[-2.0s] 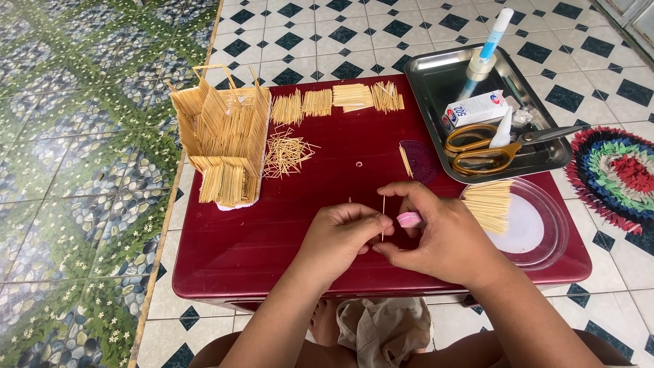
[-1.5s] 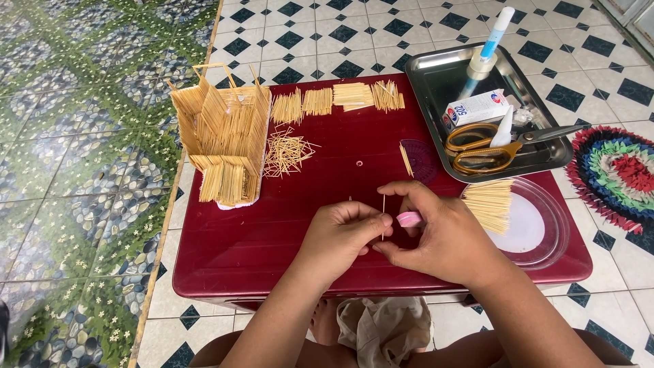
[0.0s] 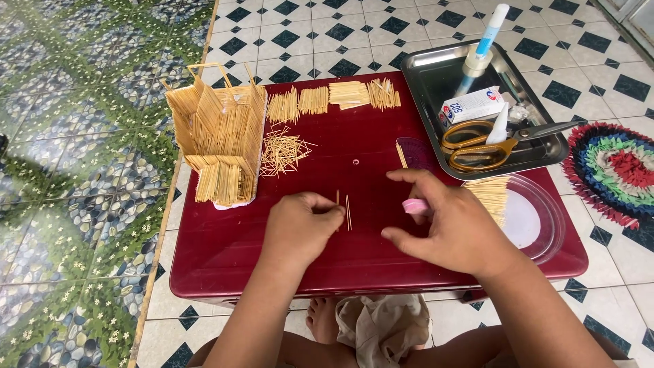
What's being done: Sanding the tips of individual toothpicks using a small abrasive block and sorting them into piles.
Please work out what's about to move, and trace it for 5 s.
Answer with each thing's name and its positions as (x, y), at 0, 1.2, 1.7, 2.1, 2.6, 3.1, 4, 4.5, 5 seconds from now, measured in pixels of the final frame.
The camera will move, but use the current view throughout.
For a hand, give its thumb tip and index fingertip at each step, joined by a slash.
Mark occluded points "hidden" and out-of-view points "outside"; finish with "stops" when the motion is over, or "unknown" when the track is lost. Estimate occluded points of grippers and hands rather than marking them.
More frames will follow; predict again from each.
pink sanding block: (415, 206) (432, 196) (510, 180) (505, 188) (501, 189) (480, 171) (503, 183) (487, 175) (475, 181)
left hand: (338, 211)/(335, 213) (347, 235)/(345, 213) (425, 363)/(428, 355) unknown
right hand: (395, 241)/(393, 181) (419, 211)/(411, 179) (502, 201)/(504, 203) (504, 206)/(505, 201) (503, 203)/(501, 198) (470, 188)/(457, 192) (501, 192)/(504, 189) (478, 185)/(478, 178) (468, 194)/(466, 191)

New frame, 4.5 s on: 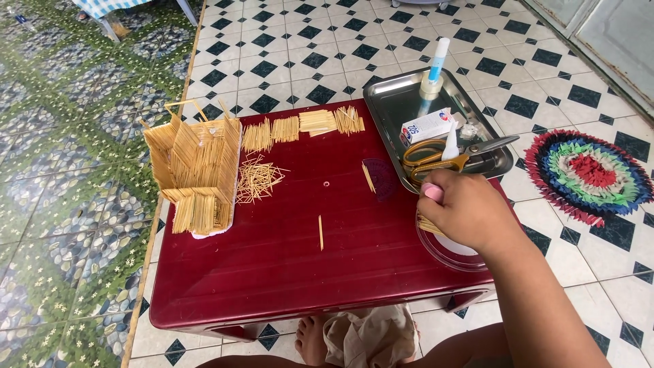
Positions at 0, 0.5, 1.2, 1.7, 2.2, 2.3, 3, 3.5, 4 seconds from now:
pink sanding block: (432, 191) (421, 197) (402, 205) (394, 208) (385, 212) (386, 212) (373, 214) (357, 219) (348, 213)
wooden toothpick: hidden (402, 195) (385, 203) (376, 206) (367, 211) (367, 211) (348, 213) (322, 221) (329, 213)
right hand: (425, 201)/(426, 194) (416, 209)/(415, 207) (402, 216)/(400, 212) (387, 218)/(388, 215) (383, 225)/(382, 222) (383, 225)/(382, 223) (363, 228)/(358, 230) (355, 230)/(348, 224) (352, 227)/(346, 230)

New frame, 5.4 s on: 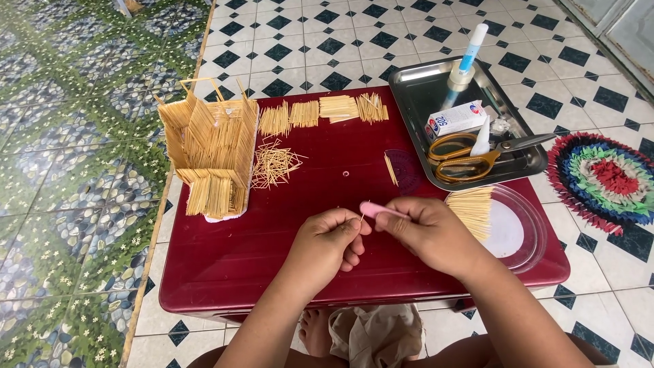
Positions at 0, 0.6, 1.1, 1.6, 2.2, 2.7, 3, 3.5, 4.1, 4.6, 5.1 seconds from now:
pink sanding block: (379, 211) (394, 193) (375, 217) (377, 222) (383, 204) (389, 197) (373, 221) (408, 214) (401, 224) stops
left hand: (354, 224)/(367, 233) (361, 227)/(364, 226) (360, 221)/(362, 223) (373, 235)/(373, 234) (366, 232)/(373, 236) (359, 231)/(370, 239) (359, 229)/(369, 238) (363, 224)/(371, 230) (370, 224)/(378, 229) stops
right hand: (384, 215)/(378, 231) (396, 202)/(388, 215) (384, 220)/(374, 236) (383, 223)/(382, 243) (390, 211)/(386, 229) (394, 208)/(390, 226) (386, 221)/(383, 241) (387, 239)/(386, 195) (373, 259)/(372, 197) (376, 260)/(370, 201) (379, 261)/(374, 202)

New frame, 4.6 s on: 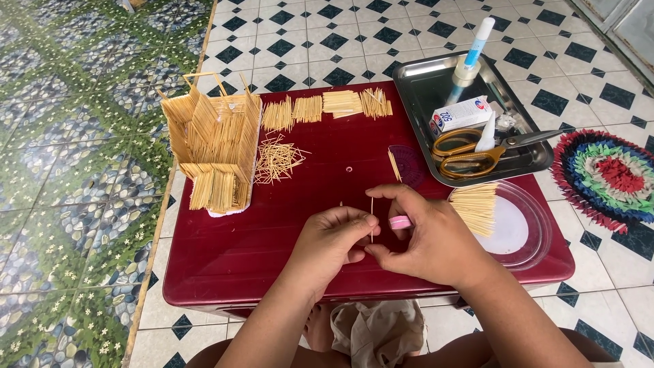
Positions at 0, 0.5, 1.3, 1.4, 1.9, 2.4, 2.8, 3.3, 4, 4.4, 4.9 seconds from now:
pink sanding block: (400, 222) (399, 222) (398, 221) (399, 221) (398, 221) (399, 221) (398, 220) (398, 220) (415, 191) (395, 184) (378, 197)
wooden toothpick: (372, 220) (373, 220) (371, 219) (372, 219) (371, 219) (371, 219) (372, 218) (371, 218) hidden hidden (380, 162)
left hand: (373, 220)/(376, 226) (374, 221)/(375, 225) (373, 220)/(376, 224) (373, 220)/(376, 224) (374, 223)/(374, 226) (375, 228)/(374, 232) (374, 227)/(375, 229) (370, 228)/(374, 226) (350, 204)/(348, 190) (347, 203)/(349, 193) (350, 204)/(354, 195)
right hand: (378, 256)/(372, 197) (381, 257)/(375, 197) (378, 257)/(373, 193) (378, 256)/(374, 194) (378, 255)/(373, 195) (377, 254)/(373, 196) (376, 254)/(373, 195) (375, 253)/(373, 194) (403, 184)/(411, 180) (395, 184)/(401, 179) (379, 205)/(376, 172)

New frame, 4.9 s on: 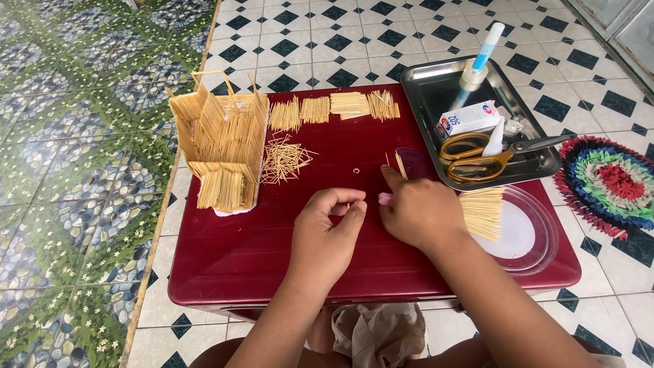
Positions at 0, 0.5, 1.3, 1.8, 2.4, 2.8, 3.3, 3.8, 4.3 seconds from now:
pink sanding block: (385, 199) (383, 194) (383, 193) (384, 194) (457, 184) (406, 190) (405, 189) (404, 189) (412, 190)
right hand: (387, 207)/(384, 174) (384, 200)/(393, 172) (385, 199)/(397, 171) (388, 203)/(394, 170) (453, 193)/(441, 173) (408, 198)/(408, 175) (407, 198)/(408, 174) (407, 196)/(407, 174) (412, 197)/(417, 178)

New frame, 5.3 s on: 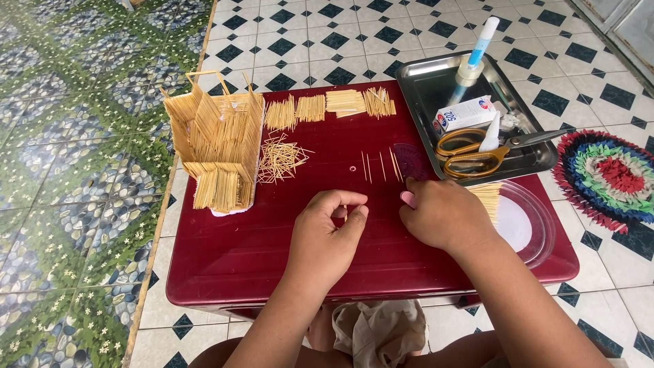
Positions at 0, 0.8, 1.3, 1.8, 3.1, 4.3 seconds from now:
pink sanding block: (408, 198) (404, 201) (409, 204) (400, 198) (382, 205) (394, 207)
wooden toothpick: (364, 167) (364, 167) (364, 167) (364, 167) (379, 165) (394, 163)
wooden toothpick: (369, 169) (369, 169) (369, 169) (369, 169) (382, 167) (397, 162)
left hand: (361, 213)/(365, 204) (363, 213)/(366, 204) (362, 214)/(366, 204) (362, 215)/(365, 204) (358, 186)/(363, 170) (377, 186)/(387, 167)
right hand: (406, 207)/(411, 188) (404, 207)/(412, 187) (407, 207)/(410, 212) (399, 208)/(395, 187) (385, 211)/(389, 187) (400, 211)/(400, 192)

